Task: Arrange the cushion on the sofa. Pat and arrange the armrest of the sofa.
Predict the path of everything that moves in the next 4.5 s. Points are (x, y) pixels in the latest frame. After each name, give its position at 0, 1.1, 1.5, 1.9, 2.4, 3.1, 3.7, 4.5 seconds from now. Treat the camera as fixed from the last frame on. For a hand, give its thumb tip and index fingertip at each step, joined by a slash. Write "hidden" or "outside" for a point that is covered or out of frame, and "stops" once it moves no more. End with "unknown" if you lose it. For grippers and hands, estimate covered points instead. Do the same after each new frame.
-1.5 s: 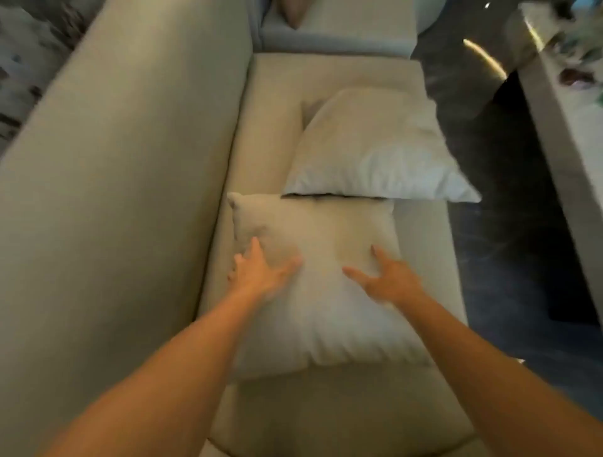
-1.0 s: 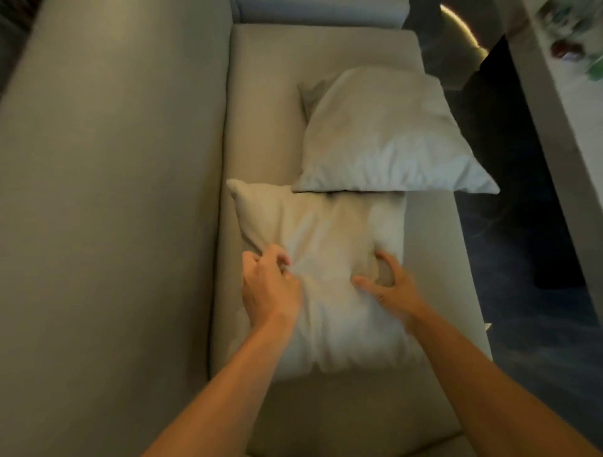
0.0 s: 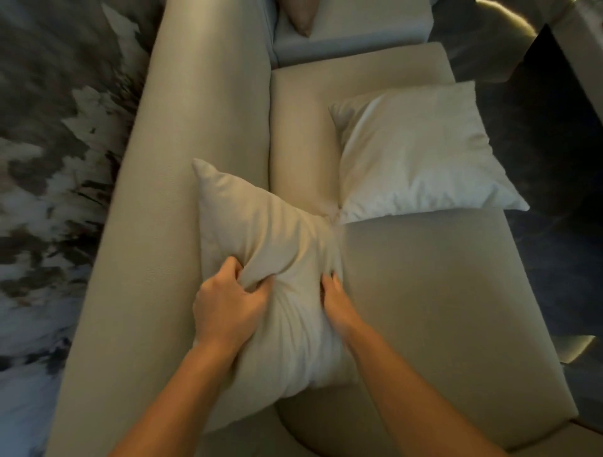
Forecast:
light grey square cushion: (273, 297) (252, 328) stops
light grey square cushion: (419, 154) (419, 156) (330, 75) (268, 102) (251, 116) stops
cream curved sofa section: (396, 259) (396, 259) (396, 259) (396, 259) (396, 259) outside outside outside
left hand: (272, 270)/(245, 282) (401, 161)/(353, 159) (330, 45)/(298, 17) (264, 115)/(249, 85) (233, 173)/(224, 166) outside outside outside
right hand: (325, 275)/(332, 271) (428, 179)/(454, 154) (372, 97)/(376, 104) (283, 147)/(295, 135) (387, 276)/(390, 286) outside outside outside

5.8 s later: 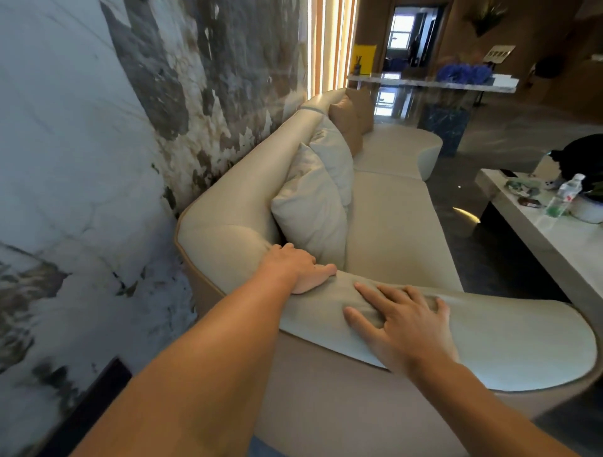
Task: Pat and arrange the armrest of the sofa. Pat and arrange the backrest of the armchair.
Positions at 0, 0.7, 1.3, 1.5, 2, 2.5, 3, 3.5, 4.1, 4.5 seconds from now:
cream curved sofa section: (363, 250) (360, 255) (349, 248) (350, 245) (349, 246) stops
left hand: (331, 268)/(308, 272) (340, 309)/(328, 293) (293, 272)/(297, 268) (293, 267)/(298, 265) (294, 263)/(300, 261) (292, 269)/(296, 258) (499, 452)/(481, 433) unknown
right hand: (351, 307)/(357, 277) (370, 328)/(381, 294) (322, 288)/(339, 267) (324, 286)/(340, 262) (323, 283)/(339, 266) (331, 294)/(340, 275) outside unknown

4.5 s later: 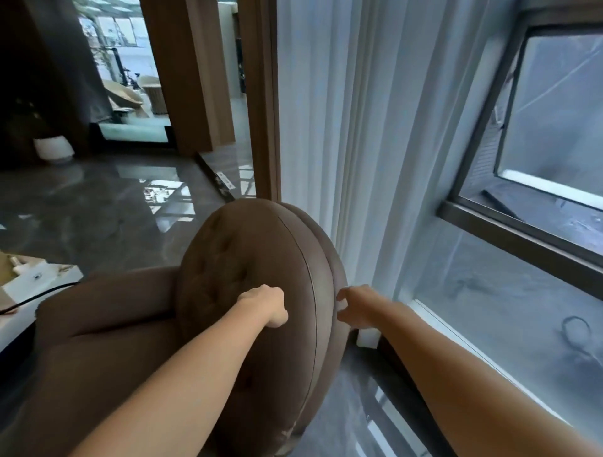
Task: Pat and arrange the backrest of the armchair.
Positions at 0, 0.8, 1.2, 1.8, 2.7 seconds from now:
brown tufted armchair: (193, 325) (193, 325) (215, 331) (223, 325) (221, 364)
left hand: (279, 310)/(274, 306) (259, 237)/(248, 253) (263, 233)/(249, 252) (302, 224)/(278, 237) (308, 288)/(276, 292)
right hand: (338, 313)/(336, 298) (252, 209)/(241, 206) (251, 219)/(239, 224) (272, 225)/(256, 230) (282, 272)/(266, 272)

